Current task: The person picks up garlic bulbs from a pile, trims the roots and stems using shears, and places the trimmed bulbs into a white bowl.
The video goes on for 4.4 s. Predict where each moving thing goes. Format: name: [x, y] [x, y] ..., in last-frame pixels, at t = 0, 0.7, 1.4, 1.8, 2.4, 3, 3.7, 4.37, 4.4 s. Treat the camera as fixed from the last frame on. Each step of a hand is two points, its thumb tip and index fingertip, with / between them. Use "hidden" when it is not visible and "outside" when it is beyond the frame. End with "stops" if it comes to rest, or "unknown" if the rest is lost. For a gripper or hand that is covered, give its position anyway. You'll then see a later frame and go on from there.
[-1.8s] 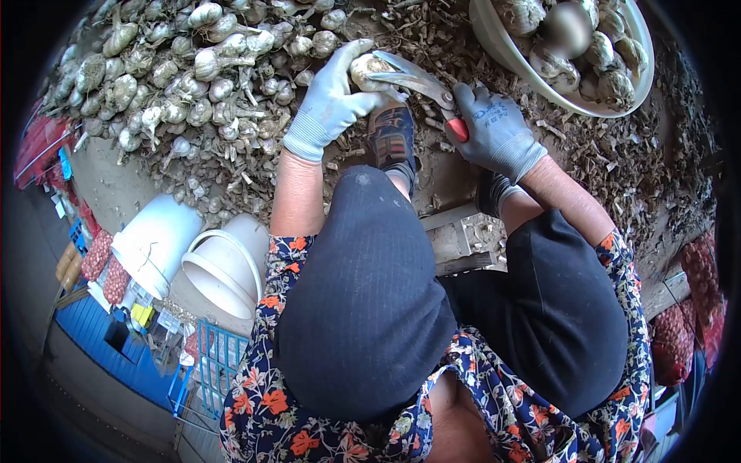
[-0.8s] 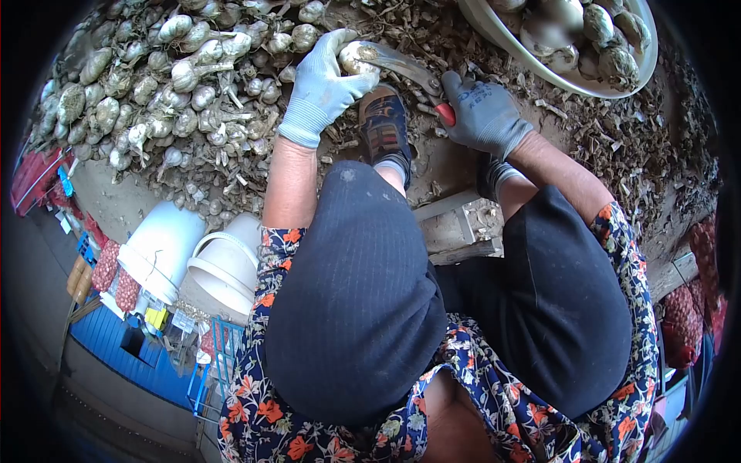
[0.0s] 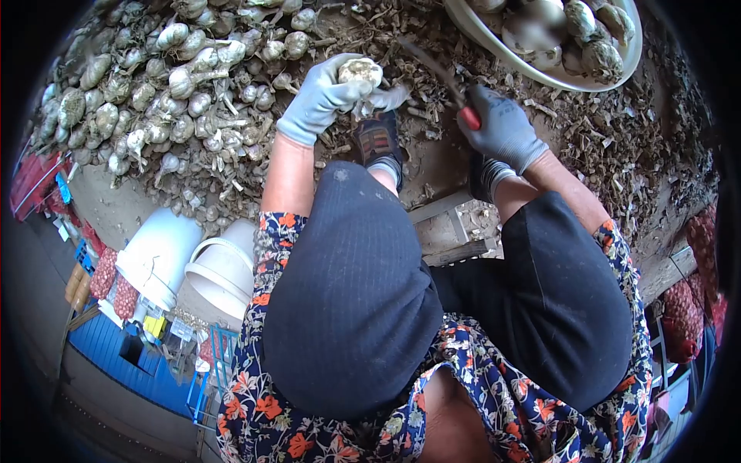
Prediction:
red-handled shears: [455, 93] [463, 109] [485, 161] [466, 92] [411, 81] [432, 81] [435, 88] [449, 107] [451, 105]
garlic bulb: [360, 75] [342, 43] [623, 42] [570, 59] stops
garlic bulb: hidden hidden hidden hidden [333, 53] [334, 53] [352, 55] [365, 101] [379, 111]
left hand: [371, 89]/[373, 63] [356, 56]/[350, 28] [590, 55]/[623, 51] outside [351, 61]/[330, 42] [354, 63]/[336, 31] [383, 79]/[350, 34] [378, 113]/[396, 92] [376, 115]/[394, 91]
right hand: [462, 114]/[473, 99] [449, 123]/[463, 107] [444, 123]/[452, 128] [455, 116]/[467, 124] [417, 108]/[435, 88] [433, 108]/[452, 85] [449, 115]/[460, 89] [460, 131]/[468, 112] [460, 130]/[469, 111]

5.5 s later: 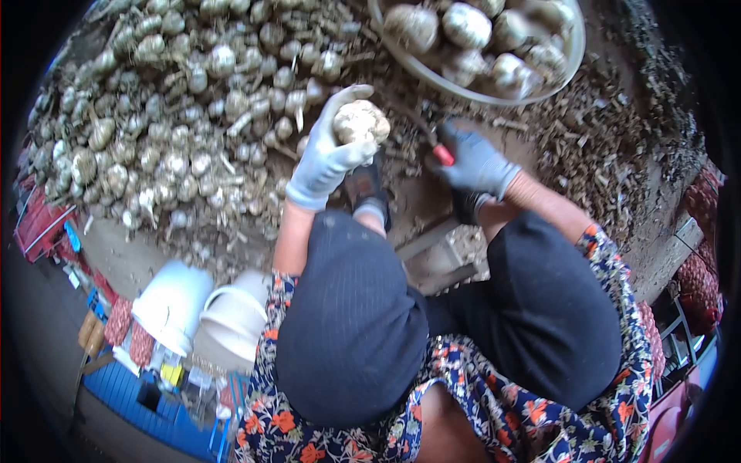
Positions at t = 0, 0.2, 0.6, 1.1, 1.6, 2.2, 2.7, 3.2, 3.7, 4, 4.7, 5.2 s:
red-handled shears: [433, 139] [431, 149] [436, 136] [401, 113] [422, 129] [405, 141] [407, 135] [328, 131] [347, 119] [376, 119] [369, 143] [391, 128]
garlic bulb: [361, 124] [441, 23] hidden hidden hidden hidden hidden hidden hidden hidden hidden hidden
garlic bulb: hidden hidden hidden [336, 78] [331, 97] [321, 107] [328, 112] [299, 135] [304, 148] [301, 146] [319, 142] [299, 133]
left hand: [374, 143]/[362, 90] [455, 45]/outside [336, 45]/[330, 34] [354, 79]/[329, 79] [330, 116]/[324, 78] [337, 121]/[297, 75] [333, 122]/[327, 93] [313, 148]/[298, 121] [317, 152]/[313, 133] [319, 149]/[312, 130] [329, 148]/[323, 137] [310, 142]/[304, 118]
right hand: [436, 159]/[444, 141] [428, 159]/[440, 144] [434, 152]/[445, 138] [400, 132]/[419, 117] [411, 144]/[424, 131] [408, 166]/[419, 142] [411, 153]/[423, 136] [344, 162]/[340, 140] [343, 172]/[336, 157] [354, 173]/[346, 156] [384, 161]/[386, 147] [409, 151]/[412, 128]

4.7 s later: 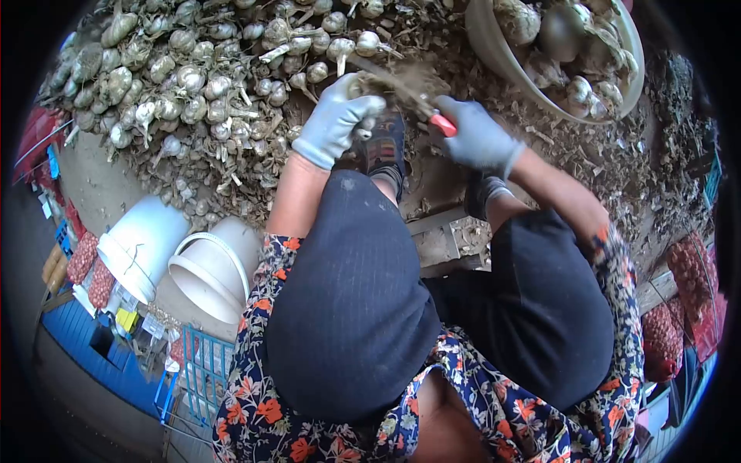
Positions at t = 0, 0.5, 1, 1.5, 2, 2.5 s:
red-handled shears: [424, 108] [450, 101] [443, 105] [463, 113] [471, 120] [482, 122]
garlic bulb: [369, 91] [355, 74] [380, 71] [373, 79] [419, 72] [553, 27]
left hand: [380, 100]/[373, 88] [368, 86]/[362, 62] [400, 91]/[376, 57] [389, 91]/[385, 68] [428, 78]/[427, 48] [537, 37]/[538, 6]
right hand: [435, 130]/[439, 117] [462, 128]/[469, 107] [457, 131]/[463, 104] [467, 133]/[479, 120] [467, 133]/[478, 132] [472, 129]/[481, 133]

